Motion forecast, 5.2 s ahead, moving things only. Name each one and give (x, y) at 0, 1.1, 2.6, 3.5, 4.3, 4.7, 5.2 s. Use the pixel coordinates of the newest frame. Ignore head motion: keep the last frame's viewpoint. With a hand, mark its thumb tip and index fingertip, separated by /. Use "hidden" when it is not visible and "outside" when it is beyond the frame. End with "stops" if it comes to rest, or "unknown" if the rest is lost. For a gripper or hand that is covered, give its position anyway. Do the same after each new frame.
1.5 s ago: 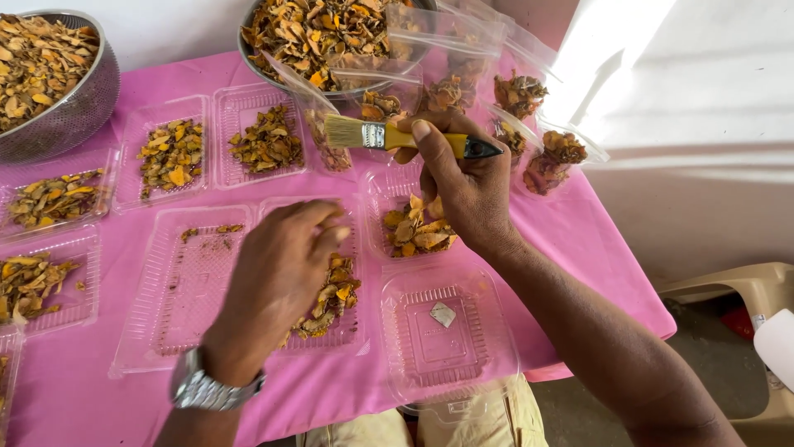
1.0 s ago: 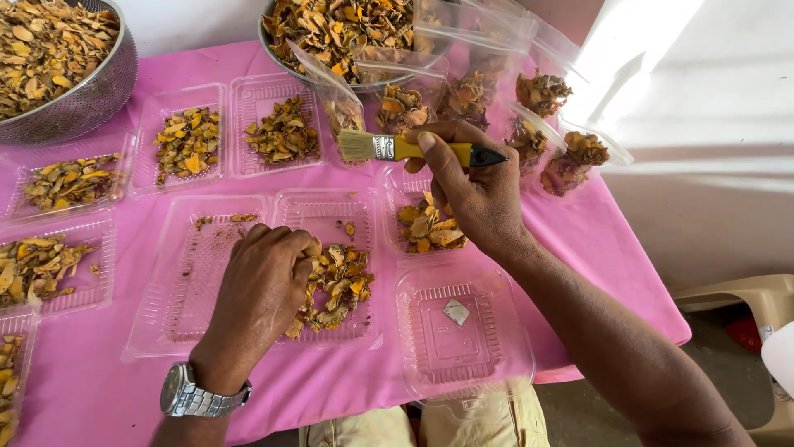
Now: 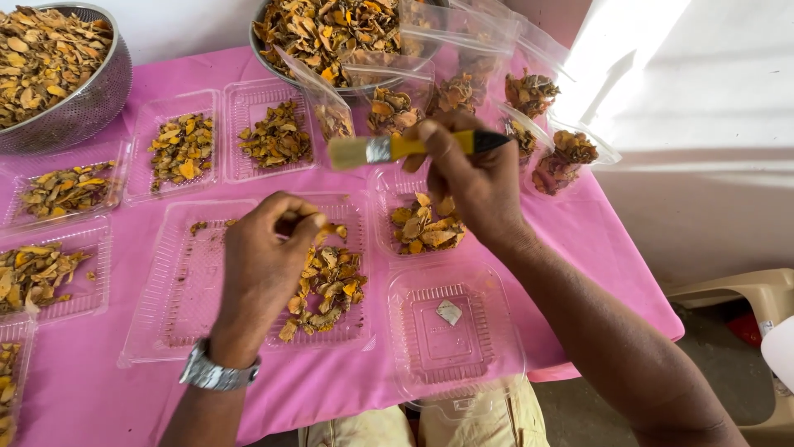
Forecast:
yellow-handled paintbrush: (417, 147) (373, 211) (393, 169) (422, 134) (404, 157) (395, 167) (366, 227)
dried turmeric slice: (319, 227) (296, 228) (325, 256) (401, 210) hidden hidden hidden
dried turmeric slice: hidden hidden hidden hidden hidden (319, 264) (295, 240)
left hand: (320, 223)/(320, 218) (292, 223)/(290, 219) (317, 263)/(318, 248) (392, 210)/(391, 193) (334, 300)/(348, 284) (317, 274)/(319, 261) (294, 254)/(302, 245)
right hand: (421, 132)/(408, 140) (371, 200)/(364, 205) (394, 155)/(383, 161) (433, 122)/(414, 122) (406, 143)/(395, 146) (396, 155)/(383, 159) (366, 215)/(355, 222)

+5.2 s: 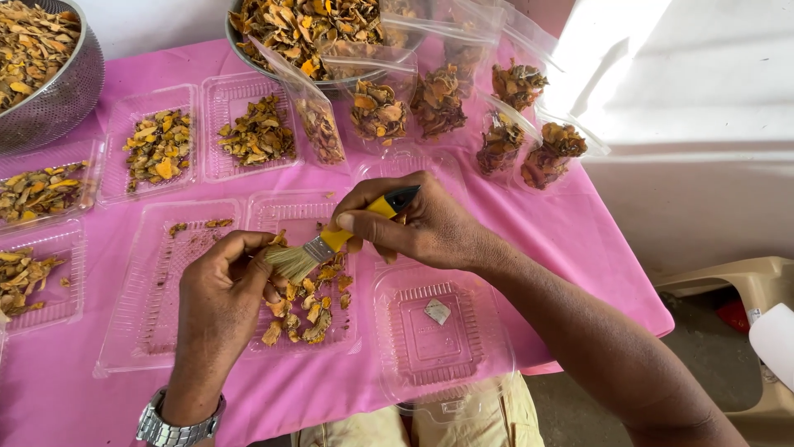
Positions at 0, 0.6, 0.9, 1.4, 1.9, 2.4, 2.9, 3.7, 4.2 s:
yellow-handled paintbrush: (345, 231) (385, 154) (392, 147) (383, 158) (382, 159) (380, 163) (355, 215) (393, 147) (381, 162)
dried turmeric slice: (275, 243) (325, 234) (387, 203) hidden hidden hidden hidden hidden hidden
dried turmeric slice: hidden hidden hidden hidden hidden (293, 267) (280, 233) (390, 223) hidden
left hand: (275, 258)/(283, 248) (321, 254)/(328, 243) (377, 216)/(384, 210) (288, 264)/(291, 238) (292, 284)/(301, 264) (291, 280)/(296, 262) (285, 239)/(284, 221) (387, 233)/(387, 219) (306, 339)/(301, 294)
right hand: (344, 219)/(334, 225) (391, 140)/(379, 148) (401, 130)/(386, 135) (386, 140)/(376, 151) (382, 143)/(374, 155) (380, 147)/(369, 156) (351, 190)/(343, 206) (402, 126)/(387, 134) (383, 141)/(377, 159)

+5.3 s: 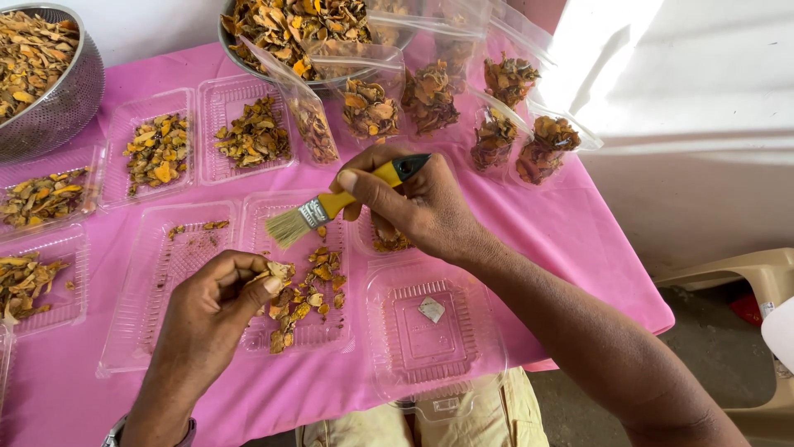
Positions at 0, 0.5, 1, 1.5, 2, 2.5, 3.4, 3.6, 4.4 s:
yellow-handled paintbrush: (345, 199) (341, 226) (379, 149) (378, 152) (373, 157) (371, 163) (381, 140) (385, 140) (375, 156)
dried turmeric slice: (280, 272) (277, 276) (349, 231) hidden hidden hidden hidden hidden hidden
left hand: (277, 287)/(276, 276) (286, 286)/(284, 276) (356, 246)/(353, 235) (318, 266)/(320, 244) (310, 284)/(319, 246) (309, 276)/(319, 265) (310, 242)/(313, 231) (364, 224)/(364, 216) (329, 288)/(335, 251)
right hand: (343, 174)/(337, 186) (335, 206)/(332, 220) (385, 124)/(372, 140) (379, 129)/(376, 147) (372, 134)/(371, 153) (368, 140)/(366, 157) (385, 118)/(370, 128) (390, 113)/(376, 126) (375, 132)/(370, 150)

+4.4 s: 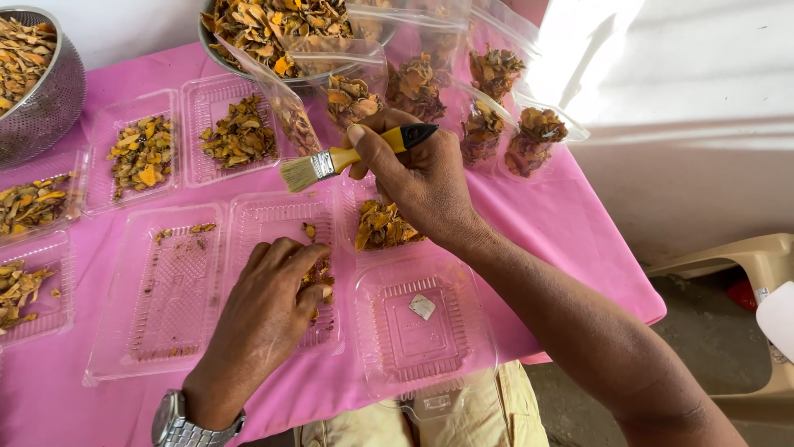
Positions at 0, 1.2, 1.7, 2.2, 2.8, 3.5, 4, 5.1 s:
yellow-handled paintbrush: (356, 155) (336, 194) (348, 168) (366, 146) (359, 155) (354, 160) (352, 163) (351, 167)
dried turmeric slice: hidden (260, 241) (284, 239) (375, 215) hidden hidden hidden hidden
left hand: (318, 289)/(324, 252) (257, 251)/(256, 236) (282, 250)/(283, 236) (369, 216)/(375, 208) (279, 291)/(277, 263) (288, 333)/(278, 288) (272, 324)/(278, 309) (264, 329)/(261, 327)
right hand: (354, 130)/(351, 149) (327, 172)/(320, 183) (346, 140)/(337, 156) (369, 116)/(356, 135) (359, 127)/(353, 149) (351, 132)/(353, 157) (349, 135)/(348, 160) (343, 142)/(340, 163)

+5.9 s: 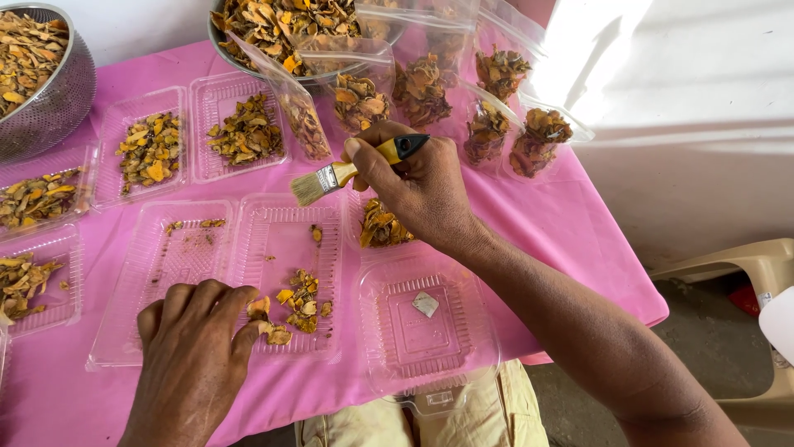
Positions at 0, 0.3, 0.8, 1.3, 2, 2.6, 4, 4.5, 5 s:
yellow-handled paintbrush: (359, 166) (357, 167) (354, 170) (344, 192) (334, 208) (374, 148) (355, 172) (328, 232) (334, 223)
dried turmeric slice: (258, 307) (257, 312) (255, 306) (256, 291) (282, 288) hidden hidden hidden hidden
dried turmeric slice: hidden hidden hidden hidden hidden hidden (274, 296) (273, 264) (281, 256)
left hand: (253, 332)/(255, 300) (255, 337)/(260, 318) (262, 331)/(262, 310) (255, 312)/(261, 289) (274, 303)/(282, 280) (361, 218)/(364, 204) (267, 311)/(265, 304) (267, 281)/(270, 273) (275, 271)/(276, 263)
right hand: (350, 144)/(347, 163) (349, 144)/(346, 162) (348, 145)/(343, 164) (338, 166)/(330, 179) (323, 195)/(321, 208) (378, 116)/(364, 135) (349, 150)/(345, 170) (314, 220)/(318, 232) (324, 201)/(326, 215)

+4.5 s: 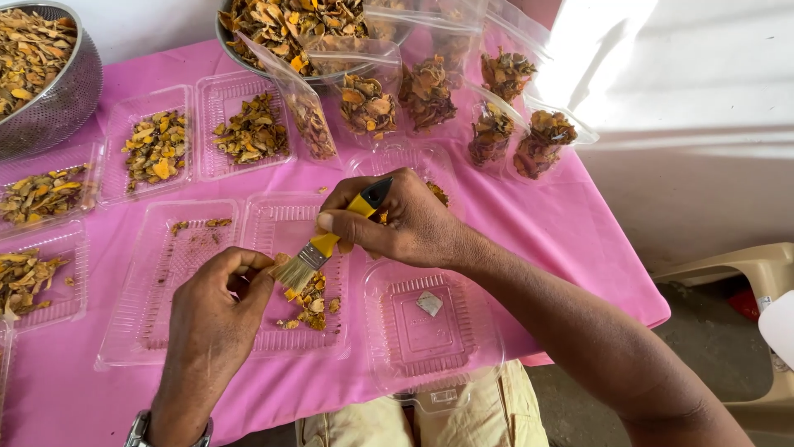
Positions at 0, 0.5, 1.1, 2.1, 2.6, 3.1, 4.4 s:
yellow-handled paintbrush: (336, 232) (342, 223) (387, 138) (371, 161) (369, 166) (367, 168) (354, 189)
left hand: (273, 280)/(276, 273) (281, 270)/(282, 262) (364, 238)/(367, 217) (297, 313)/(304, 308) (283, 309)/(285, 298) (293, 318)/(293, 293) (266, 277)/(268, 265)
right hand: (323, 220)/(326, 231) (333, 201)/(334, 215) (392, 110)/(380, 128) (366, 135)/(367, 165) (362, 141)/(361, 160) (361, 144)/(359, 160) (345, 162)/(348, 184)

